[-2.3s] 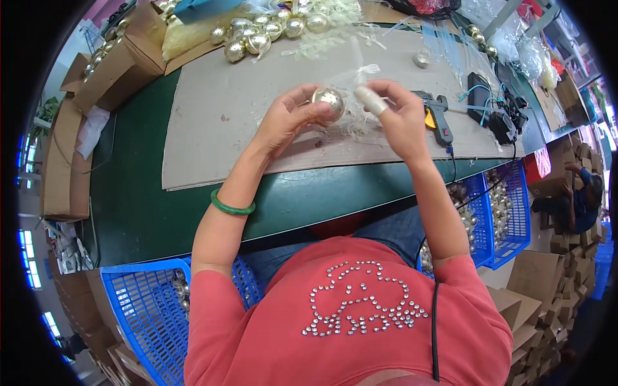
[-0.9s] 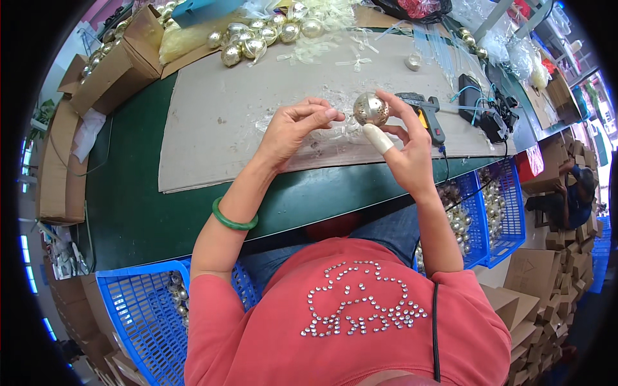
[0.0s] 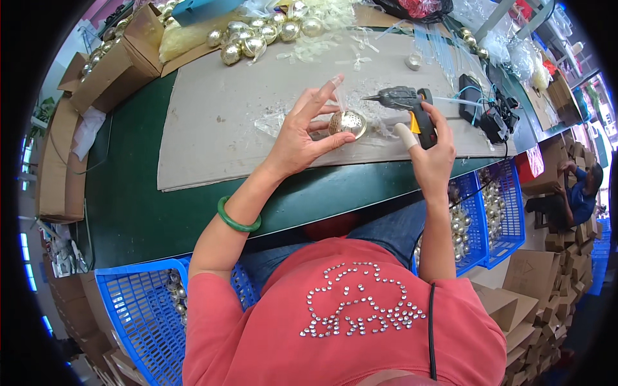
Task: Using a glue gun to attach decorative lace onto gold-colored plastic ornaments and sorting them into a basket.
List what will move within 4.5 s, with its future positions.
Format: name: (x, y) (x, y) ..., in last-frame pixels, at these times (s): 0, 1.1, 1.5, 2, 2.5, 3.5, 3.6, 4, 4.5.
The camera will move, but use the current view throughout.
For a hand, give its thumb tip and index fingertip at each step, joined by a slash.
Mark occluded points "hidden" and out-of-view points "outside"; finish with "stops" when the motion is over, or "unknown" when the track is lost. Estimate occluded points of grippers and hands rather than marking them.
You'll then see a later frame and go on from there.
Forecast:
gold ball ornament: (348, 125) (343, 129) (342, 137) (358, 152) (357, 151) (375, 164) (408, 186) hidden hidden
gold ball ornament: (289, 31) (289, 31) (289, 31) (289, 31) (289, 31) (289, 31) (289, 31) (293, 29) (346, 85)
sheer white ribbon bow: (356, 63) (356, 63) (357, 90) (364, 100) (358, 147) (383, 159) (414, 181) hidden hidden
left hand: (354, 140)/(339, 77) (353, 142)/(341, 81) (350, 152)/(347, 89) (357, 168)/(359, 97) (362, 169)/(368, 100) (372, 191)/(378, 120) (372, 204)/(380, 144) (286, 42)/(288, 26) (350, 94)/(335, 70)
right hand: (404, 129)/(425, 105) (382, 67)/(375, 59) (385, 92)/(370, 85) (375, 111)/(373, 101) (377, 151)/(378, 142) (379, 184)/(385, 135) (410, 203)/(418, 162) (471, 216)/(482, 199) (393, 150)/(407, 116)

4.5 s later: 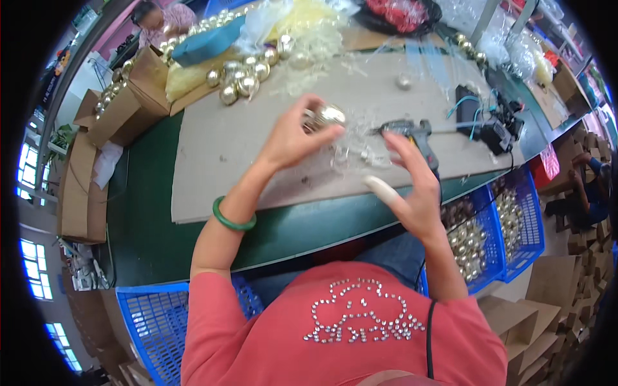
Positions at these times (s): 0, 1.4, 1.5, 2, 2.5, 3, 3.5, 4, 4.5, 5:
gray hot glue gun: (413, 134) (413, 134) (413, 134) (404, 130) (387, 147) (395, 137) stops
gold ball ornament: (326, 120) (359, 165) (339, 170) (327, 175) (326, 175) (319, 171) (314, 172) (336, 193) (325, 188) (328, 184)
sheer white ribbon bow: (353, 67) (353, 67) (353, 67) (353, 67) (353, 67) (353, 67) (346, 71) (341, 139) (340, 180) (344, 178)
left hand: (334, 126)/(320, 103) (334, 179)/(333, 133) (341, 185)/(338, 134) (346, 185)/(326, 123) (346, 185)/(322, 122) (344, 183)/(319, 123) (340, 183)/(314, 123) (354, 207)/(341, 138) (351, 198)/(337, 136) (348, 195)/(340, 144)
right hand: (377, 180)/(388, 144) (369, 178)/(378, 139) (381, 167)/(392, 133) (400, 152)/(423, 133) (387, 177)/(404, 150) (395, 109)/(401, 94) (354, 83)/(349, 79) (355, 144)/(351, 135) (356, 189)/(354, 179) (352, 182)/(353, 171)

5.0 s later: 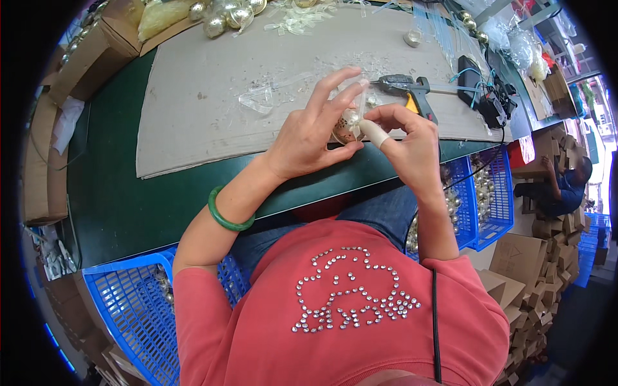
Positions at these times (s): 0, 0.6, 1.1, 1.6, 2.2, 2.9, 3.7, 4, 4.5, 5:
gray hot glue gun: (410, 90) (410, 90) (410, 90) (410, 90) (410, 90) (414, 88) (399, 98) (403, 98) (410, 85) (419, 84)
gold ball ornament: (349, 125) (421, 174) hidden hidden hidden hidden hidden hidden hidden hidden
gold ball ornament: (239, 17) (239, 17) (218, 22) (343, 90) (376, 101) (343, 108) (335, 103) stops
sheer white ribbon bow: (355, 123) (426, 172) hidden hidden hidden hidden hidden hidden hidden hidden
left hand: (358, 142)/(364, 84) (364, 157)/(371, 104) (227, 25)/(211, 12) (323, 78)/(322, 78) (328, 95)/(342, 77) (354, 122)/(347, 57) (356, 121)/(344, 55) (356, 120)/(345, 54) (359, 121)/(350, 57) (357, 125)/(350, 61)
right hand: (365, 128)/(366, 116) (414, 190)/(433, 141) (441, 181)/(455, 154) (351, 118)/(348, 71) (373, 125)/(388, 83) (401, 112)/(425, 93) (389, 127)/(412, 100) (396, 128)/(418, 102) (403, 110)/(423, 89) (329, 34)/(319, 22)

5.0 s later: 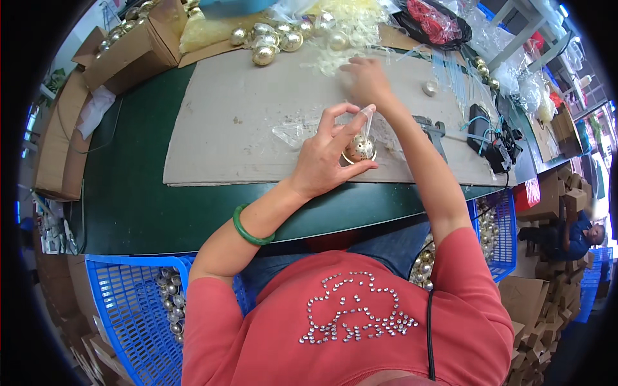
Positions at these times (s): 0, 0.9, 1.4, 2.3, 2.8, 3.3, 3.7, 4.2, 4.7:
gold ball ornament: (359, 149) (362, 157) (355, 152) (358, 152) (417, 179) hidden hidden hidden hidden
gold ball ornament: (264, 55) (264, 55) (264, 55) (264, 55) (264, 55) (262, 51) (356, 107) (411, 151) (411, 164)
sheer white ribbon bow: hidden (363, 112) (362, 149) (361, 145) (420, 177) hidden hidden hidden hidden
left hand: (374, 167)/(374, 110) (371, 171)/(362, 109) (368, 169)/(363, 108) (372, 166)/(366, 110) (366, 182)/(355, 131) (269, 57)/(245, 32) (349, 119)/(335, 57) (374, 155)/(377, 135) (370, 165)/(371, 168)
right hand: (354, 78)/(346, 65) (379, 117)/(376, 104) (380, 159)/(376, 150) (382, 157)/(396, 129) (413, 193)/(423, 160) (472, 217)/(490, 201) (405, 172)/(403, 141) (392, 171)/(414, 125) (406, 164)/(403, 143)

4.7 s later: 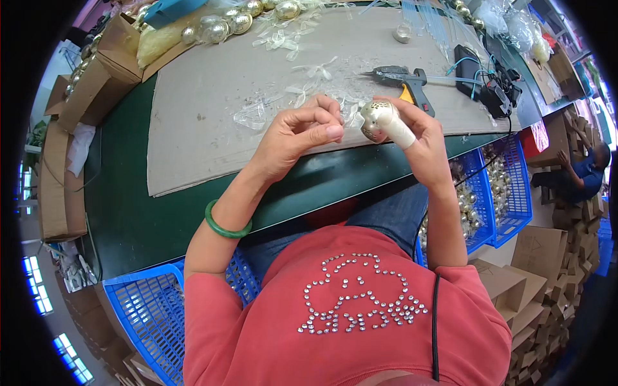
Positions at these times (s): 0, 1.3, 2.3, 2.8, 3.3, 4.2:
gray hot glue gun: (409, 81) (409, 81) (400, 101) (402, 104) (415, 84) (415, 84)
gold ball ornament: (380, 121) (366, 131) (339, 127) (339, 128) (356, 169) (351, 151)
sheer white ribbon bow: (316, 69) (316, 69) (316, 69) (316, 69) (316, 69) (359, 87)
left hand: (334, 131)/(338, 134) (355, 145)/(351, 82) (347, 135)/(320, 66) (350, 138)/(324, 68) (370, 190)/(390, 147) (363, 168)/(353, 94)
right hand: (380, 122)/(376, 99) (407, 96)/(424, 88) (403, 135)/(420, 105) (404, 138)/(421, 108) (361, 80)/(357, 67) (381, 98)/(366, 94)

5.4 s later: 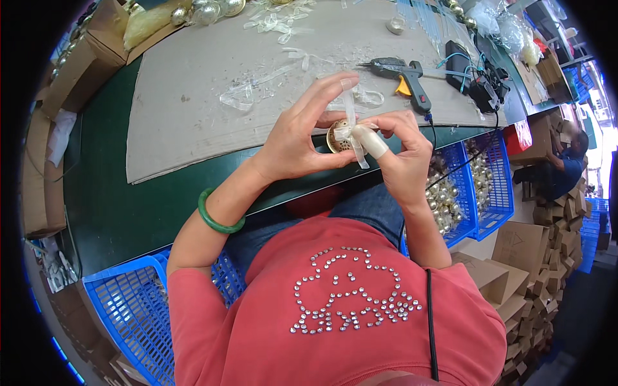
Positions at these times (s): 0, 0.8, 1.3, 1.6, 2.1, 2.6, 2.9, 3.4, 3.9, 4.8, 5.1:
gold ball ornament: (345, 138) (356, 133) (357, 146) (446, 173) hidden hidden hidden hidden hidden hidden hidden
sheer white ribbon bow: (351, 135) (360, 127) (342, 145) (438, 171) hidden hidden hidden hidden hidden hidden hidden
left hand: (352, 154)/(359, 77) (357, 162)/(355, 72) (354, 180)/(361, 106) (343, 167)/(335, 139) (337, 146)/(346, 133) (318, 125)/(324, 124) (313, 125)/(319, 126) (313, 125)/(318, 124) (307, 117)/(309, 116) (315, 122)/(317, 117) (316, 126)/(319, 124)
right hand: (361, 133)/(365, 121) (368, 146)/(375, 129) (355, 157)/(351, 122) (440, 178)/(449, 158) (345, 185)/(354, 137) (347, 168)/(335, 125) (344, 172)/(327, 129) (342, 173)/(328, 128) (331, 171)/(322, 118) (336, 162)/(330, 124) (339, 162)/(329, 130)

